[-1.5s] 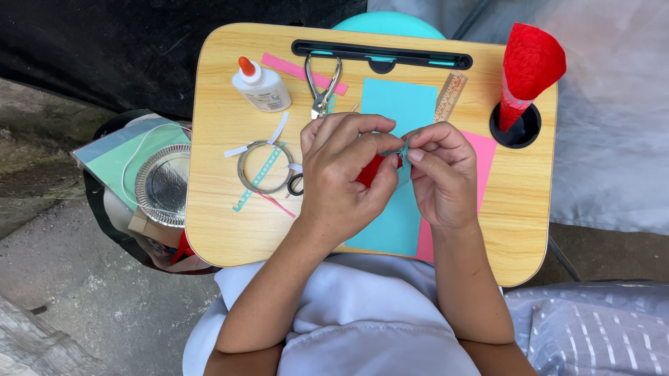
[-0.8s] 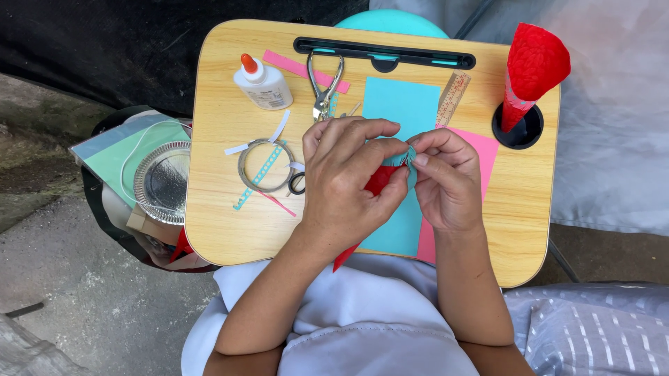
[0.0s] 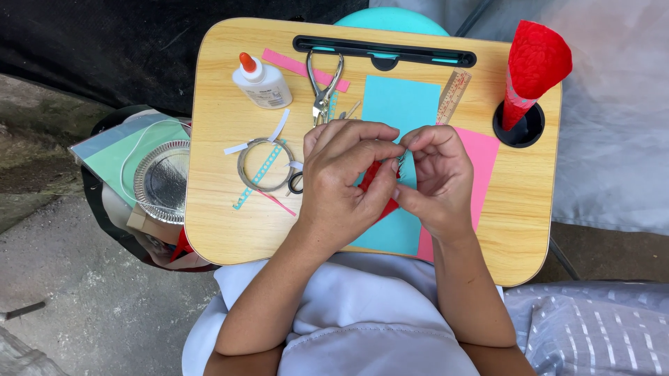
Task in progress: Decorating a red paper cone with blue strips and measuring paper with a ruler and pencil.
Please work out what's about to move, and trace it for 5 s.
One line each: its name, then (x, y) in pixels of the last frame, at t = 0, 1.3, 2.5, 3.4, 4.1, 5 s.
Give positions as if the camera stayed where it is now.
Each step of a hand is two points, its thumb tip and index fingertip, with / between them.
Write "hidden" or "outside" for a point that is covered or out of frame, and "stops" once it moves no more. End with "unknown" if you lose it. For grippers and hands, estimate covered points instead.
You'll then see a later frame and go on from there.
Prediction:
red paper cone with blue strips: (380, 190) (372, 221) (370, 217) (387, 186) (376, 206) (381, 208)
left hand: (391, 158)/(402, 154) (393, 162)/(394, 156) (386, 169)/(390, 149) (386, 171)/(399, 169) (379, 159)/(373, 119) (379, 164)/(376, 125)
right hand: (387, 184)/(417, 148) (420, 174)/(407, 149) (424, 155)/(406, 143) (412, 151)/(409, 163) (380, 179)/(414, 139) (409, 155)/(405, 155)

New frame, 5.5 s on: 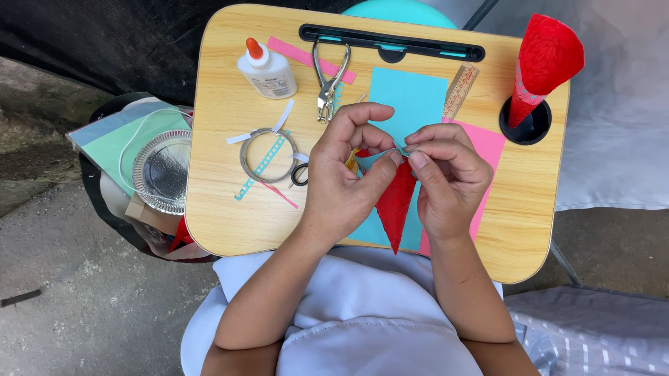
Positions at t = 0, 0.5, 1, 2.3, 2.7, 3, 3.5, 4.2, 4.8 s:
red paper cone with blue strips: (396, 194) (394, 200) (391, 198) (389, 182) (410, 173) (391, 194) (390, 194) (373, 175) (363, 152)
left hand: (394, 155)/(391, 111) (393, 156)/(393, 109) (390, 161)/(393, 111) (397, 154)/(402, 155) (403, 165)/(413, 167) (397, 156)/(387, 112) (393, 155)/(382, 109) (371, 140)/(364, 97) (361, 125)/(355, 82)
right hand: (414, 152)/(412, 152) (413, 152)/(409, 152) (412, 154)/(406, 152) (423, 150)/(416, 152) (434, 147)/(427, 152) (424, 148)/(423, 150) (439, 144)/(427, 129) (388, 135)/(403, 109) (395, 102)/(372, 108)

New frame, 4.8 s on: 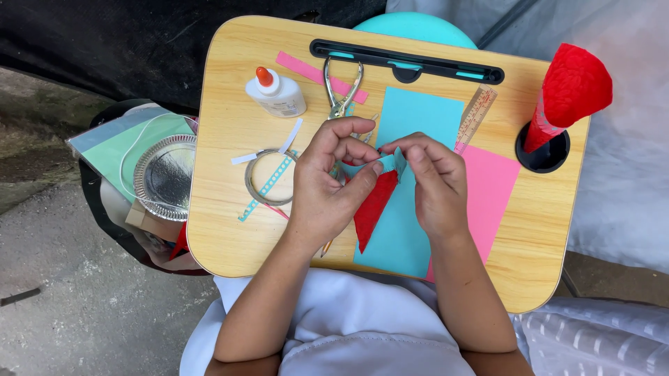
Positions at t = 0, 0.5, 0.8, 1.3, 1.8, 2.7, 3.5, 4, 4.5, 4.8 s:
red paper cone with blue strips: (376, 194) (387, 201) (383, 205) (384, 214) (383, 191) (369, 220) (372, 195) (358, 170) (346, 176) (340, 167)
white tape backing strip: hidden hidden hidden hidden (359, 203) (361, 199) (388, 174) (412, 162) (398, 166) (405, 162)
left hand: (375, 166)/(372, 123) (370, 162)/(377, 127) (380, 172)/(389, 140) (384, 184)/(389, 180) (395, 219)/(386, 202) (362, 209)/(373, 173) (384, 207)/(395, 201) (403, 222)/(418, 221) (401, 217)/(410, 224) (400, 218)/(406, 225)
right hand: (413, 144)/(387, 146) (419, 143)/(414, 158) (412, 152)/(403, 164) (421, 154)/(414, 167) (404, 193)/(403, 201) (415, 206)/(408, 208) (412, 194)/(420, 187) (429, 188)/(431, 177) (418, 188)/(418, 182) (419, 188)/(425, 180)

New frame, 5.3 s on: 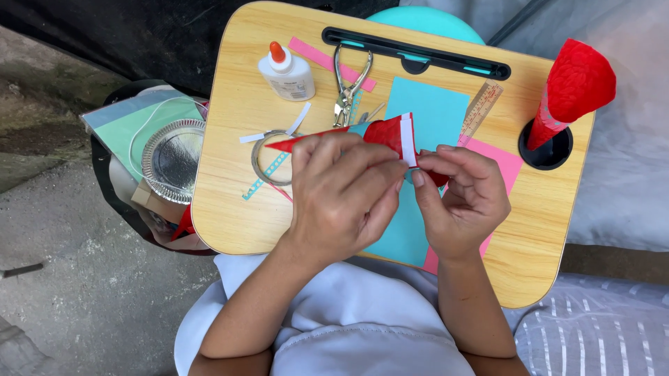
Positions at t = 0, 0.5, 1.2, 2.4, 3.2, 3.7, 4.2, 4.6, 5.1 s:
red paper cone with blue strips: (366, 136) (370, 185) (377, 185) (376, 195) (393, 179) stops
white tape backing strip: (408, 141) (374, 180) (364, 180) (382, 181) (383, 164) stops
left hand: (398, 177)/(407, 172) (378, 194)/(387, 186) (388, 190)/(382, 195) (382, 170)/(383, 183) (384, 175)/(380, 188) (384, 179)/(383, 192) (382, 181)/(384, 192) (377, 182)/(384, 193) (383, 180)/(381, 187)
right hand: (418, 173)/(444, 152) (396, 187)/(430, 141) (393, 192)/(424, 145) (393, 183)/(416, 135) (400, 183)/(434, 136) stops

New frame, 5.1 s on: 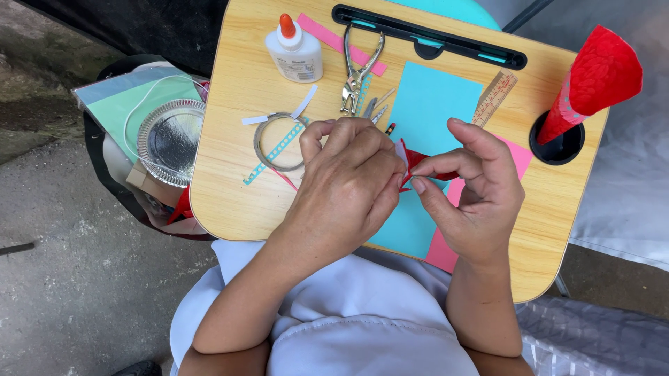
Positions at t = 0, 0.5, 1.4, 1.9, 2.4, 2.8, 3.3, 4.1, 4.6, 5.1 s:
red paper cone with blue strips: (411, 165) (412, 161) (372, 190) (358, 197) (360, 194) (361, 191) (386, 153) (392, 184) (393, 184) (379, 183)
white tape backing strip: (401, 154) (399, 148) (295, 94) stops
left hand: (398, 170)/(395, 176) (388, 166)/(389, 175) (285, 115)/(282, 116) (376, 156)/(382, 160) (367, 168)/(372, 167) (369, 165)/(373, 157) (414, 180)/(402, 173) (395, 165)/(388, 169) (398, 168)/(391, 172) (387, 202)/(394, 120)
right hand: (416, 177)/(454, 126) (413, 177)/(449, 126) (433, 175)/(453, 122) (416, 180)/(428, 129) (436, 175)/(437, 133) (419, 180)/(433, 144) (415, 173)/(443, 146) (412, 183)/(453, 140) (414, 189)/(451, 151) (420, 198)/(448, 158)

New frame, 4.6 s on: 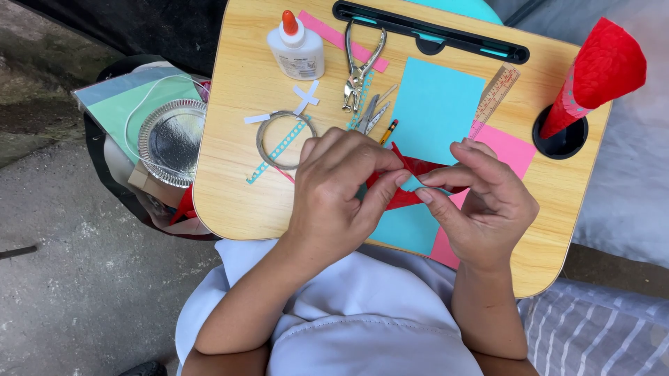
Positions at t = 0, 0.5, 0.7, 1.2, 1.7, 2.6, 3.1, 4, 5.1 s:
red paper cone with blue strips: (399, 184) (385, 183) (386, 177) (389, 178) (391, 174) (390, 176) (387, 174) (371, 175) (378, 179)
left hand: (405, 168)/(397, 172) (394, 201)/(399, 120) (390, 192)/(393, 121) (390, 197)/(399, 126) (388, 196)/(407, 132) (388, 193)/(400, 130) (380, 190)/(398, 129) (383, 172)/(381, 112) (369, 197)/(395, 125)
right hand: (420, 188)/(456, 150) (426, 197)/(453, 157) (412, 204)/(424, 180) (412, 193)/(428, 195) (407, 192)/(419, 191) (404, 182)/(418, 186) (400, 176)/(411, 181) (390, 186)/(400, 189) (393, 194)/(397, 198)

